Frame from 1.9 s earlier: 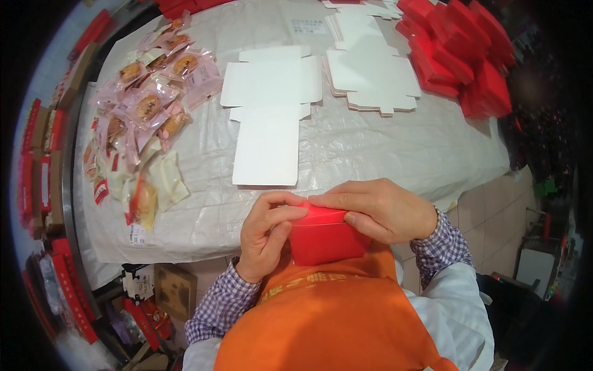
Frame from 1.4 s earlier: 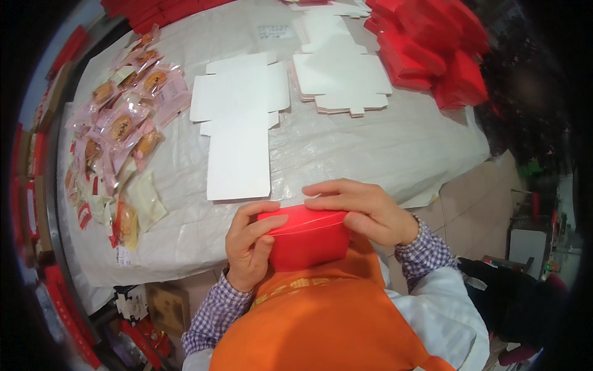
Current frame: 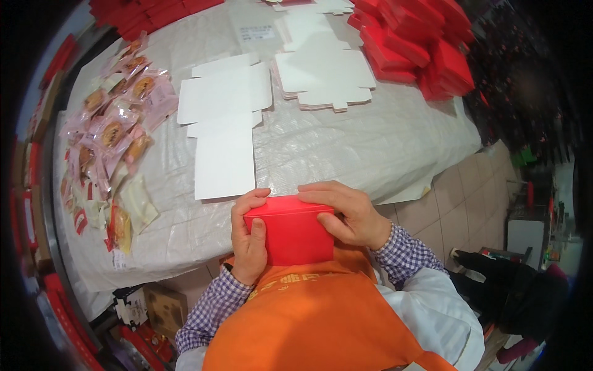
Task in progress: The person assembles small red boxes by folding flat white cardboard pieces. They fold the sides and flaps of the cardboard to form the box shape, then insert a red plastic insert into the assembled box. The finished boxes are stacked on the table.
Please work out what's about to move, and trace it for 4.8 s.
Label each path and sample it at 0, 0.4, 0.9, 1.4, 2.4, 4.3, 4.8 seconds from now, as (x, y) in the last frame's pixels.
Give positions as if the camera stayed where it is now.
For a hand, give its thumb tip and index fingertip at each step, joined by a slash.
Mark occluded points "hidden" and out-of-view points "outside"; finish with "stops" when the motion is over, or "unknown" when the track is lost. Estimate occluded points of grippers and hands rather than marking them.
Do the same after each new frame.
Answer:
red cardboard box: (295, 230) (292, 229) (289, 226) (267, 206) (468, 60) (453, 61) (453, 61)
left hand: (258, 218)/(261, 197) (257, 216)/(254, 197) (259, 215)/(255, 200) (240, 194)/(223, 176) (226, 198)/(205, 172) (180, 240)/(182, 231) (172, 224)/(175, 216)
right hand: (320, 215)/(303, 194) (319, 207)/(298, 190) (310, 215)/(307, 181) (284, 190)/(285, 152) (466, 78)/(476, 78) unknown

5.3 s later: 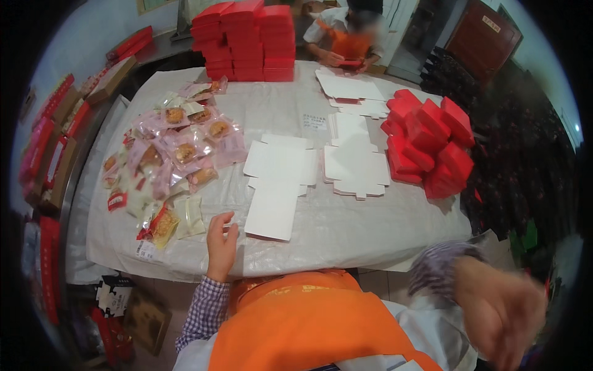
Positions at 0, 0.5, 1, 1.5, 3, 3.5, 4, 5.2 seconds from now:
red and white foldable box: (279, 182) (281, 181) (283, 177) (277, 179) (273, 193) (269, 184) (269, 189) (275, 186)
left hand: (235, 225)/(234, 215) (258, 225)/(256, 212) (256, 223)/(260, 204) (260, 192)/(267, 182) (265, 216)/(264, 204) (260, 196)/(257, 194) (260, 212)/(256, 198) (264, 232)/(249, 213)
right hand: (496, 364)/(498, 360) (285, 240)/(281, 211) (283, 236)/(276, 210) (304, 193)/(294, 178) (293, 208)/(292, 202) (289, 192)/(297, 181) (294, 195)/(287, 177) (280, 235)/(278, 219)

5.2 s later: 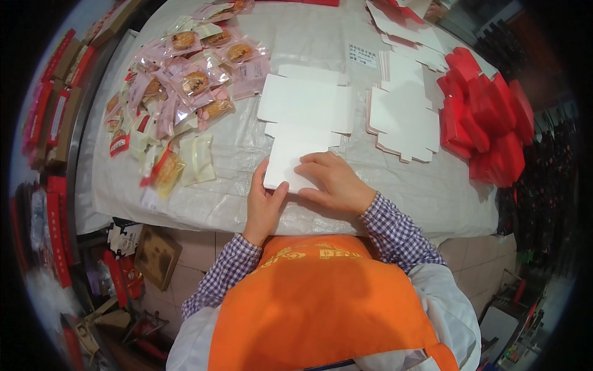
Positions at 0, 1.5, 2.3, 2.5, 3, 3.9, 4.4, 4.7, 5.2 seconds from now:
red and white foldable box: (303, 128) (311, 134) (313, 163) (313, 167) (313, 172) (312, 209) stops
stack of flat white cardboard blanks: (303, 131) (310, 127) (290, 153) stops
left hand: (285, 184)/(269, 159) (289, 182)/(271, 152) (293, 177)/(296, 164) (298, 181)/(300, 172) (301, 179)/(302, 175) (301, 210)/(302, 199) (302, 212)/(301, 199) (301, 210)/(301, 197) (304, 208)/(306, 196)
right hand: (304, 192)/(303, 170) (316, 160)/(316, 153) (333, 181)/(330, 166) (330, 184)/(329, 175) (325, 127)/(326, 112) (326, 189)/(313, 176) (323, 195)/(321, 185) (325, 198)/(325, 191) (324, 194)/(318, 184)

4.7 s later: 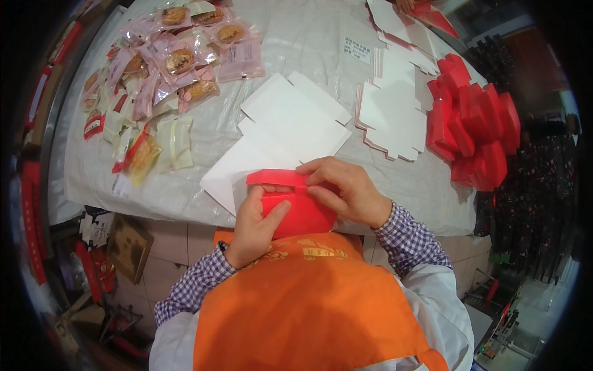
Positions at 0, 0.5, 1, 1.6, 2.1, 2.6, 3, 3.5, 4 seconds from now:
left hand: (286, 203)/(286, 189) (290, 202)/(291, 189) (288, 208)/(290, 190) (287, 206)/(289, 184) (284, 201)/(296, 189) (283, 199)/(297, 191) (281, 198)/(293, 190) (277, 198)/(292, 195) (279, 190)/(292, 186)
right hand: (313, 191)/(313, 185) (312, 187)/(307, 177) (313, 190)/(312, 182) (313, 190)/(310, 183) (311, 188)/(308, 178) (308, 186)/(314, 182) (311, 188)/(306, 183) (316, 192)/(305, 188) (328, 193)/(308, 185)

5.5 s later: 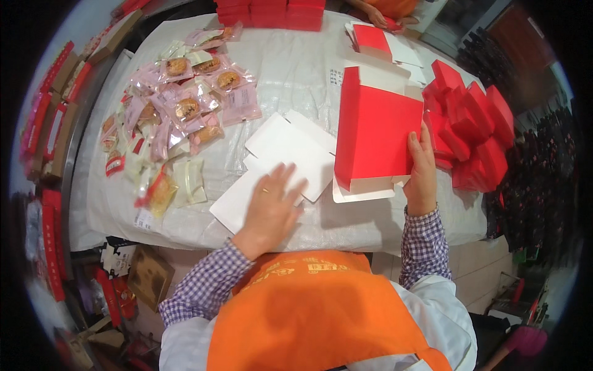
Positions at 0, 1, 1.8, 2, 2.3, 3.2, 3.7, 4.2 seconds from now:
red and white foldable box: (380, 134) (318, 204) (327, 237) (327, 240) (331, 245) (328, 249) (330, 243) (327, 244)
stack of flat white cardboard blanks: (273, 170) (276, 136) stops
left hand: (293, 204)/(298, 183) (291, 188)/(286, 158) (289, 206)/(287, 210) (287, 213)/(286, 199) (297, 222)/(299, 206) (297, 217)/(309, 213) (297, 220)/(299, 195) (300, 226)/(299, 213)
right hand: (408, 134)/(409, 113) (347, 194)/(356, 157) (366, 205)/(362, 198) (360, 211)/(356, 201) (366, 220)/(361, 208) (361, 232)/(345, 218) (370, 228)/(352, 209) (363, 223)/(349, 214)

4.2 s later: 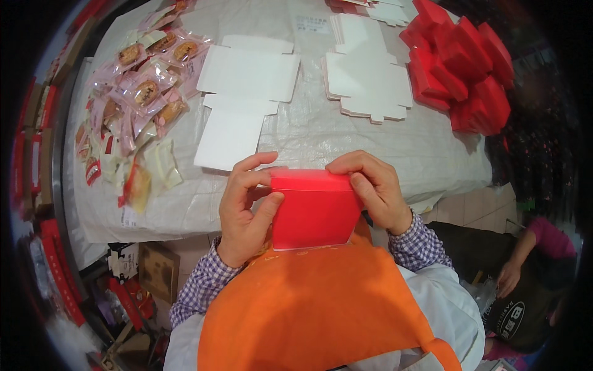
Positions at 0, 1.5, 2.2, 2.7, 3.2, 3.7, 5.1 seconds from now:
red and white foldable box: (313, 210) (313, 210) (269, 146) (293, 203) (282, 205) (251, 203) (305, 208)
pastry in pink wrapper: (193, 76) (193, 76) (193, 76) (193, 76) (193, 76) (197, 72) (289, 171)
left hand: (277, 194)/(273, 179) (287, 193)/(275, 146) (254, 166)/(223, 140) (253, 193)/(258, 177) (242, 185)/(246, 195) (220, 201)/(221, 212) (260, 185)/(270, 184)
right hand: (353, 179)/(336, 170) (328, 199)/(301, 165) (312, 166)/(323, 121) (328, 169)/(320, 173) (310, 154)/(308, 166) (205, 86)/(196, 69) (326, 180)/(307, 157)

